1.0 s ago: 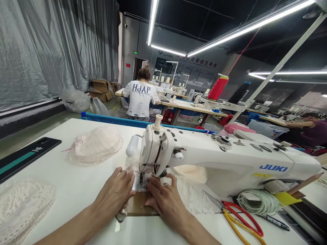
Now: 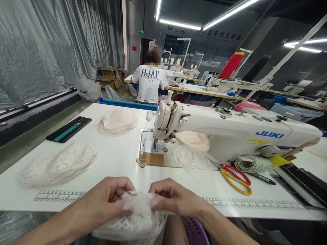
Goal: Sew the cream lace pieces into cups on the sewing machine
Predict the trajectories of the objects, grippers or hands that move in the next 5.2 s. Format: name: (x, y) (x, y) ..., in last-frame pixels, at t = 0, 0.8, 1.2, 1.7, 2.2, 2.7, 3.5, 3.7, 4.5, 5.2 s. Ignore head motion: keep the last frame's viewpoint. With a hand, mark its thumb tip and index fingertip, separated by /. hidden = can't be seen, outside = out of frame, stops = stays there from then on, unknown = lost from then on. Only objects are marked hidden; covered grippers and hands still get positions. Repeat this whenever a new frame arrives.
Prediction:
cream lace and mesh cup: (135, 218) outside outside outside outside outside outside outside outside outside
left hand: (138, 208)/(134, 204) outside outside outside outside outside outside outside outside outside
right hand: (148, 203)/(153, 207) outside outside outside outside outside outside outside outside outside

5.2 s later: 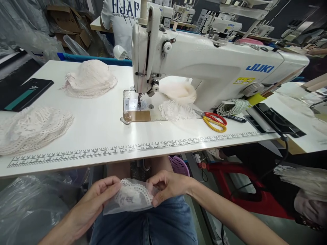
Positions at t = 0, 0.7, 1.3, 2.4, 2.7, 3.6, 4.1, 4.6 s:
cream lace and mesh cup: (130, 197) (132, 197) (130, 193) (128, 191) (115, 166) (137, 116) (136, 111) (136, 108)
left hand: (124, 181)/(123, 192) (129, 185)/(129, 196) (129, 187)/(132, 190) (126, 180)/(128, 189) (121, 137)/(118, 148) (130, 98)/(138, 102) unknown
right hand: (156, 212)/(150, 200) (140, 204)/(143, 201) (132, 195)/(141, 192) (129, 193)/(142, 189) (127, 156)/(141, 165) (147, 115)/(141, 113) (145, 117)/(141, 113) (142, 121)/(141, 111)

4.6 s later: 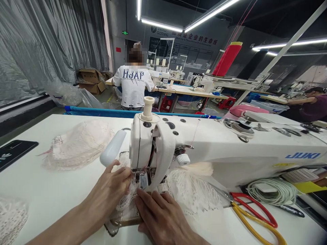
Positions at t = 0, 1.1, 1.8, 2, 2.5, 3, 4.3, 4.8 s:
cream lace and mesh cup: (129, 194) (129, 177) (129, 174) (128, 173) (127, 172) (126, 173) (127, 176) (127, 172)
right hand: (135, 224)/(136, 199) (145, 203)/(141, 192) (142, 207)/(139, 190) (142, 208)/(138, 194) (141, 213)/(139, 197) (141, 214)/(140, 196) (143, 213)/(140, 199) (142, 206)/(139, 190)

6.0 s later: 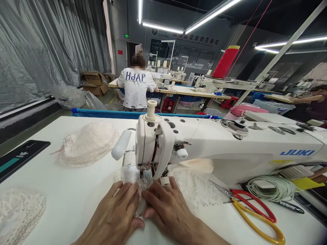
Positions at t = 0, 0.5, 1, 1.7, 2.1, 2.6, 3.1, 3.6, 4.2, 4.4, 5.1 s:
cream lace and mesh cup: (135, 184) (133, 172) (134, 177) (134, 178) (131, 171) (131, 175) (131, 185) outside hidden hidden hidden
left hand: (143, 215)/(143, 199) (143, 198)/(146, 184) (149, 210)/(149, 200) (151, 204)/(151, 191) (141, 193)/(148, 183) (149, 203)/(145, 188) (134, 164)/(137, 168) unknown
right hand: (142, 211)/(144, 196) (146, 191)/(145, 177) (147, 203)/(150, 198) (148, 205)/(154, 206) (143, 207)/(147, 197) (144, 207)/(147, 198) (143, 205)/(147, 196) outside/(135, 225) unknown

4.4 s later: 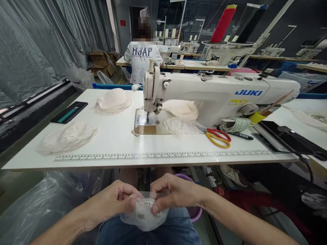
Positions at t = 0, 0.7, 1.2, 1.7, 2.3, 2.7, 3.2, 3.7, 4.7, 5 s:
cream lace and mesh cup: (144, 213) (142, 212) (141, 208) (134, 147) (128, 139) (130, 140) (132, 135) (137, 130) (131, 125) (130, 125)
left hand: (142, 202)/(145, 209) (132, 204)/(129, 211) (141, 203)/(142, 210) (119, 145)/(119, 150) (136, 127)/(139, 127) (139, 127)/(138, 129) (142, 126)/(141, 128) (141, 115)/(143, 118) (145, 124)/(150, 126) (146, 124)/(150, 126)
right hand: (155, 220)/(152, 211) (165, 228)/(160, 218) (163, 218)/(158, 213) (154, 146)/(153, 150) (155, 125)/(151, 128) (150, 134)/(151, 133) (155, 126)/(150, 124) (154, 129)/(149, 129) (153, 133)/(158, 135) (152, 133)/(152, 129)

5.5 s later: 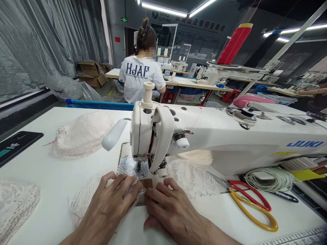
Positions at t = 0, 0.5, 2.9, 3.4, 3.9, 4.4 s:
cream lace and mesh cup: (102, 193) (102, 193) (115, 163) (114, 159) (140, 188) (171, 223)
cream lace piece: (194, 178) (194, 178) (194, 178) (194, 178) (194, 178) (244, 210)
left hand: (130, 189)/(141, 184) (133, 189)/(142, 184) (131, 181)/(141, 178) (129, 172)/(140, 170) unknown
right hand: (142, 218)/(152, 210) (142, 214)/(144, 197) (138, 206)/(141, 190) (138, 204)/(140, 184) (146, 235)/(155, 223) (287, 213)/(270, 215)

